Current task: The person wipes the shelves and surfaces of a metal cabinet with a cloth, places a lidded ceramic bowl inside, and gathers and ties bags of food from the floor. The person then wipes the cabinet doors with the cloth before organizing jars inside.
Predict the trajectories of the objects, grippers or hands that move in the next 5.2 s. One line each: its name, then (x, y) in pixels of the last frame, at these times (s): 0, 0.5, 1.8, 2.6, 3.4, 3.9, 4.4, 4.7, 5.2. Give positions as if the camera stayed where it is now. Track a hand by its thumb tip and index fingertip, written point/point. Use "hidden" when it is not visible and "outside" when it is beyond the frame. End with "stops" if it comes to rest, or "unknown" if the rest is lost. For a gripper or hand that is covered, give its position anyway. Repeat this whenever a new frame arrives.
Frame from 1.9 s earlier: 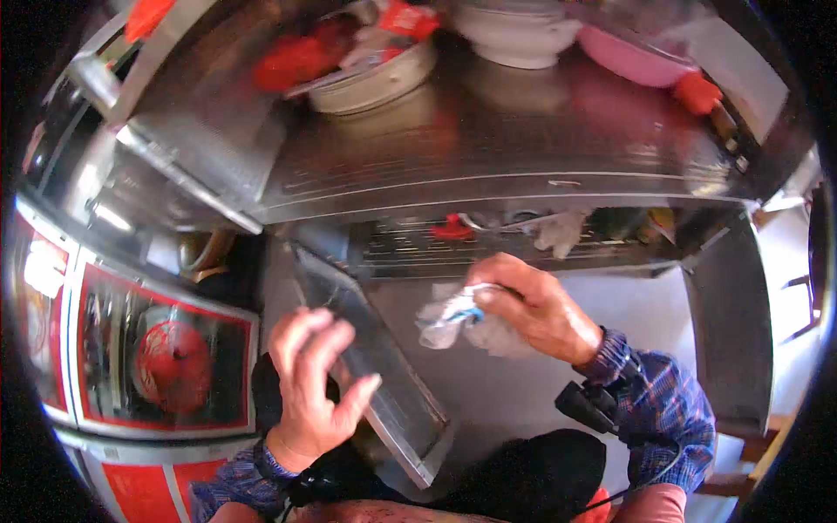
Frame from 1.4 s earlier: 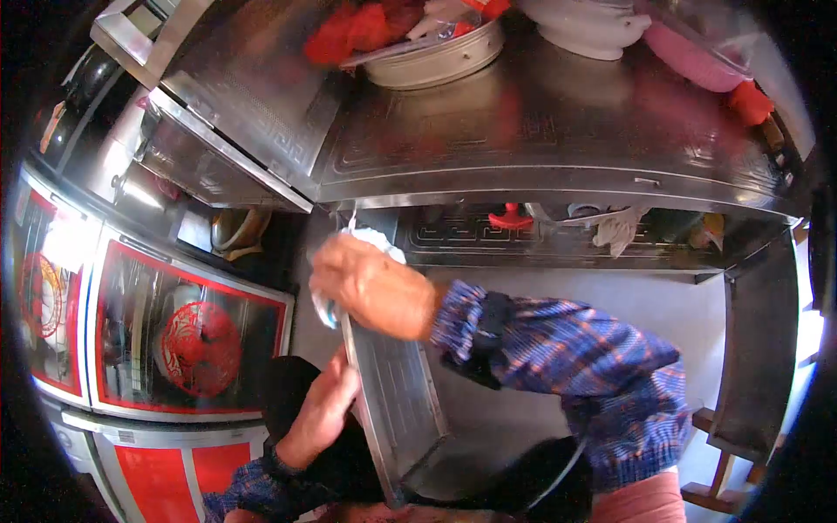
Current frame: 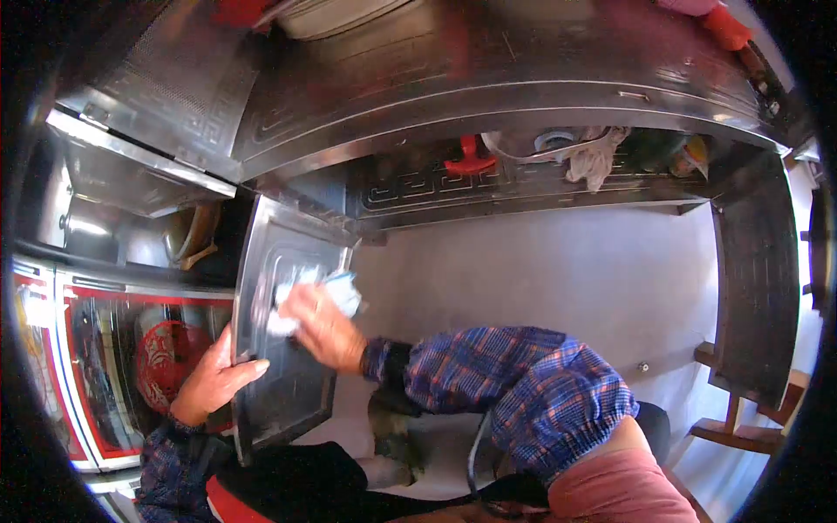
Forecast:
white wiping cloth: (314, 298) (360, 208) (626, 305) stops
steel cabinet door: (290, 327) (277, 299) (254, 283) stops
green jar with orange lid: (650, 149) (650, 149) (650, 149) (650, 149) (672, 149) (699, 256) (697, 320) (694, 339) (701, 342)
steel kettle with loop handle: (543, 143) (543, 143) (544, 137) (574, 150) (540, 142) (546, 142) (538, 141) stops
left hand: (264, 365)/(259, 311) (236, 342)/(232, 307) (494, 146)/(496, 146) (484, 152)/(490, 139) (486, 153)/(487, 145) (494, 149)/(494, 149) (509, 203)/(502, 195) (506, 202)/(490, 204) (500, 222)/(482, 203)
right hand: (297, 327)/(286, 311) (380, 219)/(361, 205) (624, 230)/(626, 206) (627, 149)/(604, 128) (688, 128)/(711, 110) (704, 266)/(747, 233) (692, 330)/(732, 316) (691, 356)/(727, 337) (675, 153)/(705, 147)

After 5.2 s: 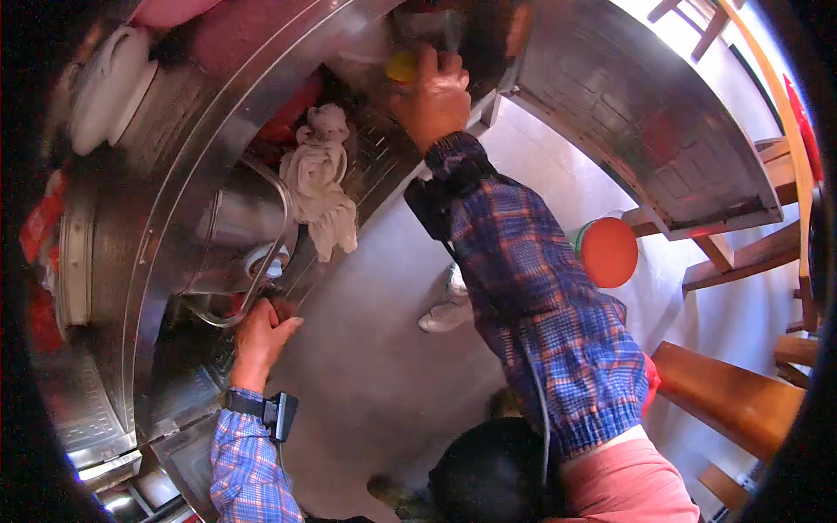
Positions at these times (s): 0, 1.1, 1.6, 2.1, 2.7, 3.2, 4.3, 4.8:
yellow-lidded glass jar with plastic wrap: (408, 73) (322, 280) (257, 349) (87, 418) hidden hidden (140, 472) (158, 483)
left hand: (298, 319)/(270, 321) (309, 323)/(297, 328) (237, 390)/(285, 333) (92, 453)/(116, 368) unknown
right hand: (401, 92)/(429, 48) (378, 255)/(296, 195) (223, 297)/(174, 263) unknown

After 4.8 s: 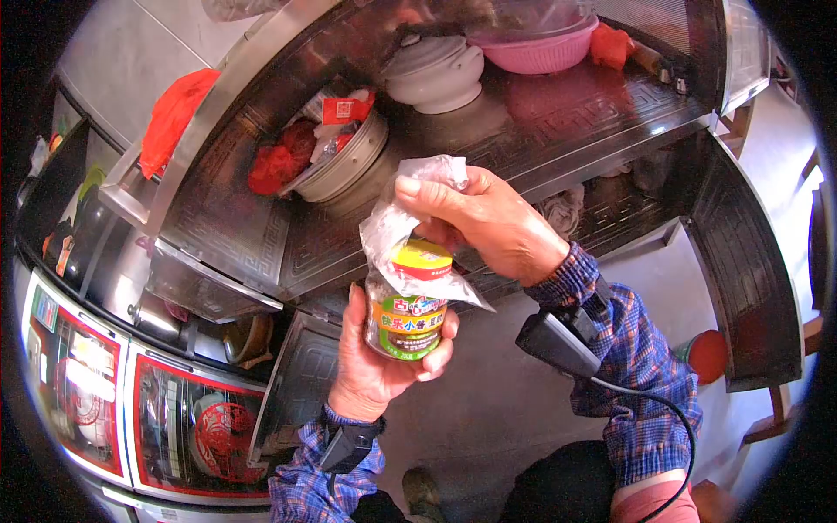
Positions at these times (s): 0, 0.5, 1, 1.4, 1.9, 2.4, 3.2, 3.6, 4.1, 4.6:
yellow-lidded glass jar with plastic wrap: (409, 301) (387, 283) (405, 279) (410, 277) (414, 282) (299, 214) (315, 217) stops
crumpled beige rag: (562, 209) (562, 209) (562, 209) (562, 209) (562, 209) (562, 209) (562, 209) (567, 224) (610, 215) (606, 205)
left hand: (339, 278)/(442, 283) (325, 268)/(432, 262) (336, 269)/(429, 254) (354, 275)/(409, 247) (366, 290)/(392, 246) (282, 224)/(273, 199) (298, 271)/(285, 259) (459, 275)/(454, 263) (458, 271)/(457, 266) (455, 275)/(456, 272)
right hand: (403, 188)/(407, 214) (434, 186)/(407, 187) (417, 233)/(385, 225) (429, 218)/(382, 208) (430, 222)/(380, 206) (425, 338)/(415, 331) (556, 272)/(557, 271) (559, 232)/(563, 205) (607, 226)/(610, 213) (587, 226)/(607, 193)

